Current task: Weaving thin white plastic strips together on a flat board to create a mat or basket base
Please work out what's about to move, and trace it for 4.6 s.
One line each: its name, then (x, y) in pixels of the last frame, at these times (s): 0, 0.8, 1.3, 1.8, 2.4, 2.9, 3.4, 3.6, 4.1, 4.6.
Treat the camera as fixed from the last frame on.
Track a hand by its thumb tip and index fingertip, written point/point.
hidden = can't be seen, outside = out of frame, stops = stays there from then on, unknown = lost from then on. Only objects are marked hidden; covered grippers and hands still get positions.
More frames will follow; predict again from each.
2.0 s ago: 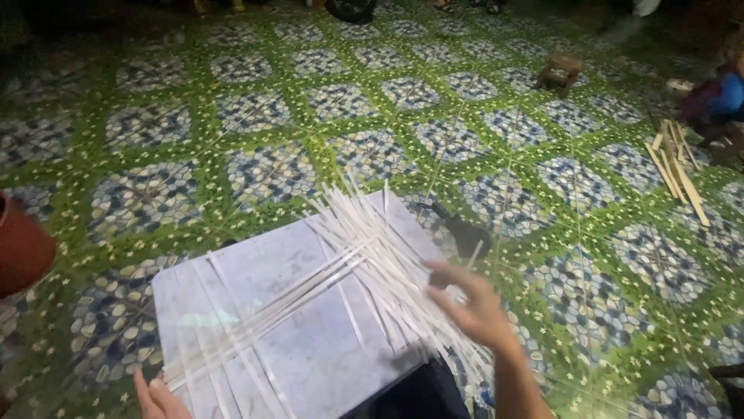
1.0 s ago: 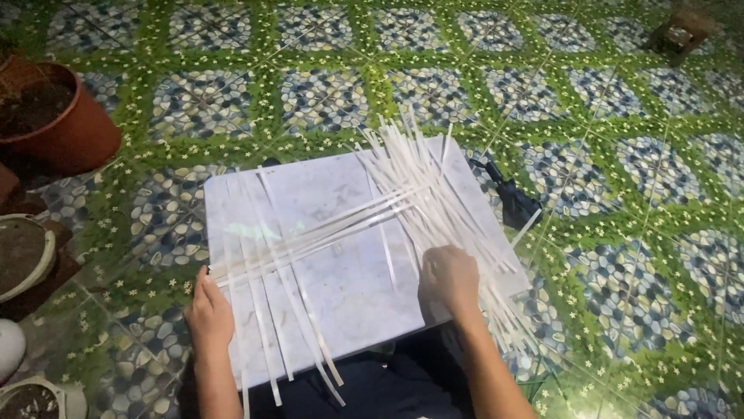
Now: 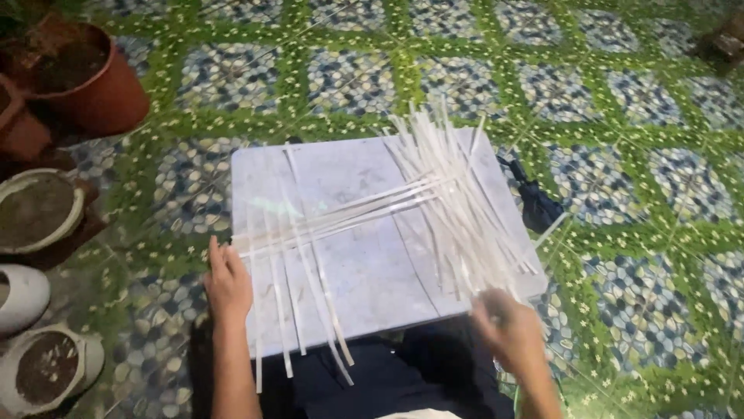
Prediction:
thin white plastic strip: hidden hidden (420, 291) (401, 272) (393, 256) (387, 250) (384, 252) (383, 253) (379, 247) (375, 247)
left hand: (229, 250)/(214, 236) (284, 220)/(276, 190) (295, 222)/(290, 198) (297, 232)/(284, 203) (296, 232)/(285, 204) (300, 241)/(300, 214) (297, 249)/(298, 221) (291, 250)/(294, 225) (291, 245)/(297, 222) (283, 238)/(288, 213)
right hand: (476, 307)/(480, 305) (475, 236)/(473, 216) (350, 258)/(349, 250) (342, 247)/(337, 247) (332, 246)/(325, 244) (330, 244)/(327, 242) (332, 244)/(328, 245) (328, 255)/(324, 252) (324, 256)/(317, 248) (327, 262)/(318, 244)

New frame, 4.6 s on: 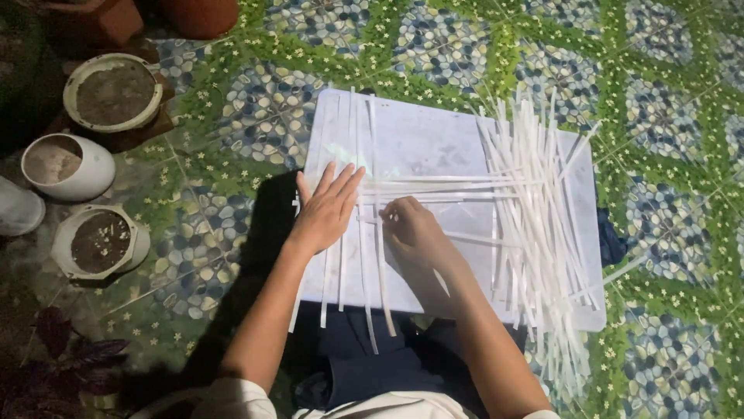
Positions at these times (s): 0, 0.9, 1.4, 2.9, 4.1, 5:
thin white plastic strip: (444, 234) (438, 236) (435, 236) (442, 238) (436, 231) (423, 227)
left hand: (354, 196)/(364, 172) (315, 182)/(315, 157) (313, 186)/(315, 158) (312, 186)/(314, 159) (376, 280)/(347, 238) (383, 289)/(346, 240)
right hand: (390, 234)/(386, 213) (405, 248)/(400, 235) (397, 227)/(394, 230) (417, 236)/(409, 223) (399, 230)/(394, 229) (382, 226)/(379, 224)

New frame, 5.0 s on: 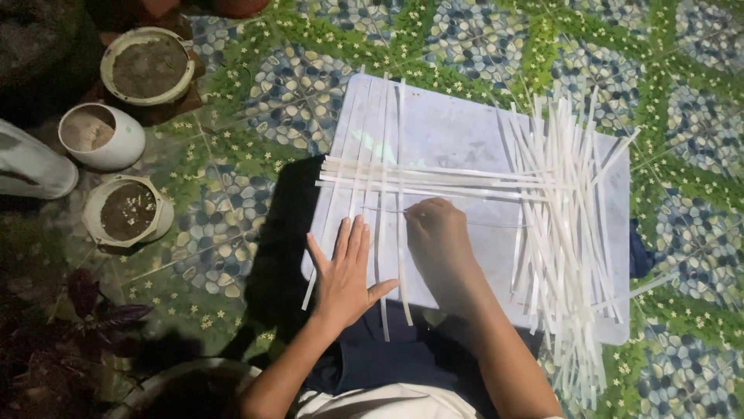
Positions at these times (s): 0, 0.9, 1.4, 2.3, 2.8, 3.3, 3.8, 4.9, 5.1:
thin white plastic strip: (449, 220) (447, 227) (444, 227) (434, 224) (440, 219) (451, 222) (450, 223) (437, 217) (434, 217)
left hand: (402, 279)/(368, 227) (392, 274)/(368, 226) (352, 282)/(345, 227) (346, 284)/(337, 258) (329, 296)/(337, 270) (361, 246)/(346, 195) (378, 234)/(321, 196) (365, 224)/(320, 194) (364, 225)/(320, 194)
right hand: (407, 215)/(404, 214) (402, 223)/(397, 210) (405, 227)/(396, 214) (408, 230)/(397, 237) (416, 225)/(407, 216) (426, 221)/(420, 221) (417, 226)/(415, 221) (405, 217)/(404, 205) (387, 196)/(384, 191)

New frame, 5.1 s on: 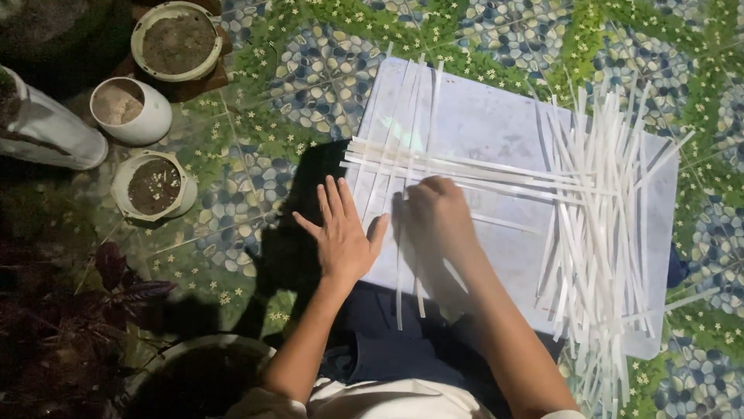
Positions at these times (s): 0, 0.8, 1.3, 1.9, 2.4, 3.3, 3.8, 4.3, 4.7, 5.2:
thin white plastic strip: (459, 214) (441, 214) (446, 209) (446, 209) (448, 204) (447, 206) (445, 198) stops
left hand: (385, 218)/(342, 183) (389, 220)/(343, 183) (389, 220)/(345, 183) (391, 221)/(345, 183) (315, 125)/(320, 131) (366, 147)/(377, 119) (362, 145)/(375, 116) (350, 130)/(369, 115) (362, 148)/(371, 117) (362, 147)/(373, 116)
right hand: (412, 189)/(408, 183) (391, 200)/(391, 192) (390, 197)/(388, 186) (380, 194)/(383, 188) (389, 190)/(392, 190) (387, 196)/(386, 185) (390, 199)/(390, 185) (392, 185)/(394, 175) (393, 190)/(392, 179) (397, 186)/(395, 173)

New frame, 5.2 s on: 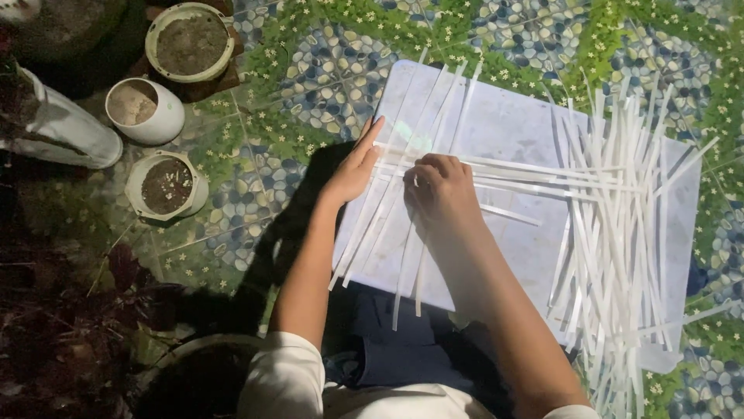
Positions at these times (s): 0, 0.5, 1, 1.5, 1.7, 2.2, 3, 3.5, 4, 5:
thin white plastic strip: (458, 200) (460, 186) stops
right hand: (409, 189)/(407, 176) (415, 184)/(413, 170) (419, 187)/(417, 150) (394, 194)/(407, 148) (388, 197)/(407, 147) (392, 204)/(418, 142) (412, 205)/(432, 142) (398, 205)/(420, 139) (420, 207)/(433, 143) (438, 206)/(446, 144)

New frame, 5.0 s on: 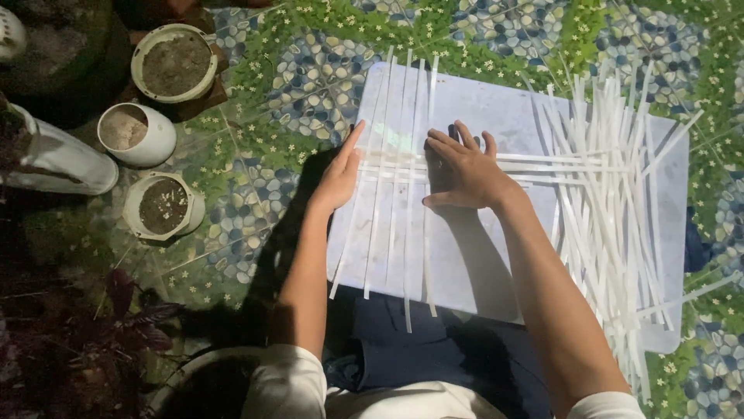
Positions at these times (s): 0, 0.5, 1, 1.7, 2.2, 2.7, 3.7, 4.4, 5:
thin white plastic strip: hidden hidden hidden hidden (656, 255) outside (567, 303) (551, 279) (556, 246)
left hand: (354, 155)/(365, 124) (354, 152)/(364, 123) (355, 150)/(363, 121) (358, 147)/(365, 118) (352, 146)/(354, 120) (336, 136)/(346, 115) (380, 234)/(367, 190) (377, 172)/(360, 133) (390, 198)/(383, 165)
right hand: (423, 204)/(427, 142) (409, 232)/(414, 167) (535, 234)/(576, 188) (601, 243)/(611, 224) (656, 254)/(660, 244) outside (562, 306)/(558, 294) (469, 243)/(478, 222) (484, 227)/(469, 213)

